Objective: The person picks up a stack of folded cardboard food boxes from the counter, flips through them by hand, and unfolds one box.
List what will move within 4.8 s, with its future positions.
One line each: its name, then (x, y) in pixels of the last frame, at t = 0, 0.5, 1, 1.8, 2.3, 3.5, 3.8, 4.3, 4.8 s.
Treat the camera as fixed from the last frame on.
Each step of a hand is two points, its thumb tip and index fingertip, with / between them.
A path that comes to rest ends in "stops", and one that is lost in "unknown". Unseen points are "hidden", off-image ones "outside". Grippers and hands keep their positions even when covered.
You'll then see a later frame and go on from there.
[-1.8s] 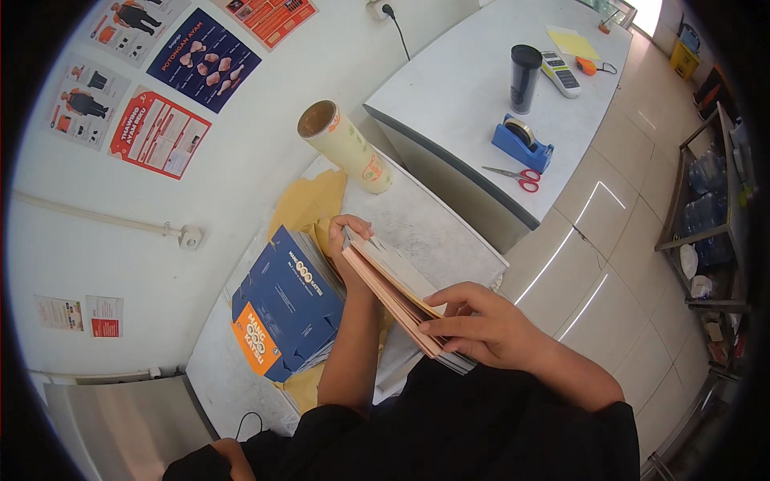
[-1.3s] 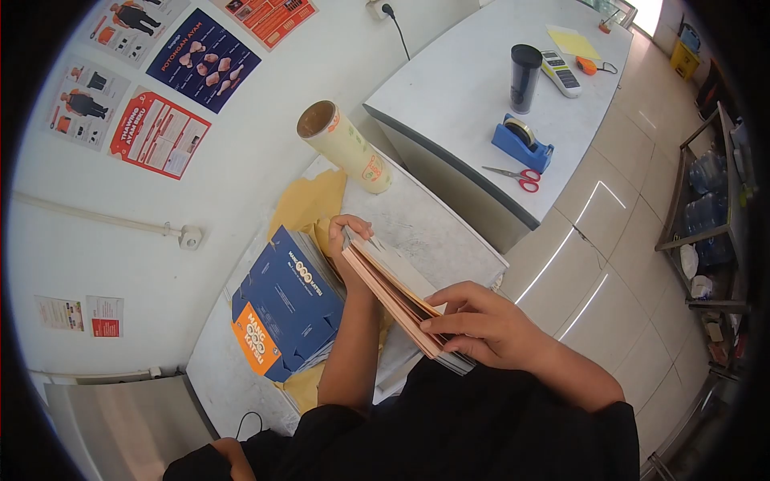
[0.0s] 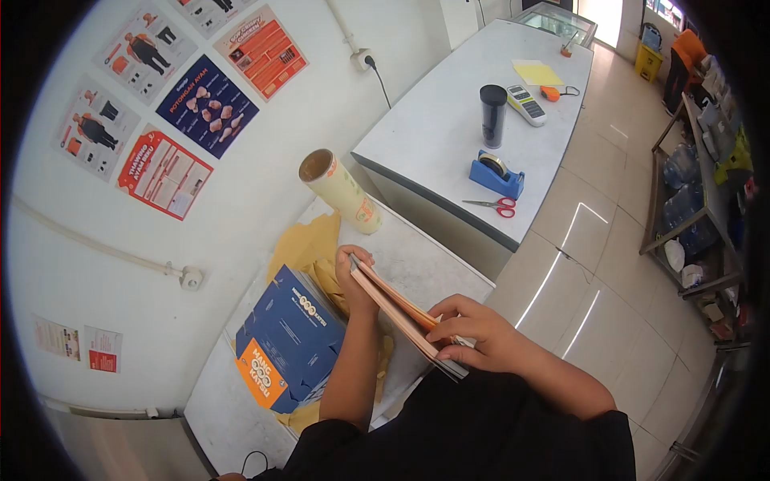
stack of flat orange-edged cardboard food boxes: (401, 310) (392, 324) (400, 300) (414, 277) (398, 290) (388, 302) stops
left hand: (350, 253)/(360, 258) (355, 259)/(360, 264) (333, 251)/(351, 252) (388, 286)/(364, 278) (416, 303)/(384, 287) unknown
right hand: (441, 359)/(433, 340) (427, 370)/(419, 353) (438, 350)/(425, 327) (460, 317)/(450, 295) (448, 331)/(437, 315) (438, 339)/(427, 324) (438, 337)/(416, 322) (437, 338)/(416, 327) (438, 340)/(419, 329)

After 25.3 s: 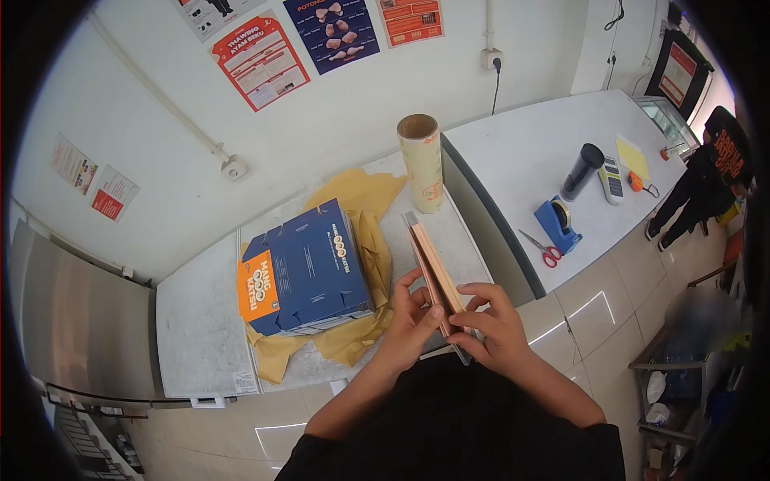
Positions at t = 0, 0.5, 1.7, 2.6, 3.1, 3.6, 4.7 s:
right hand: (450, 339)/(454, 320) (453, 336)/(457, 319) (455, 335)/(459, 318) (452, 336)/(454, 319) (456, 334)/(455, 319) (459, 333)/(461, 323) (456, 323)/(460, 321)

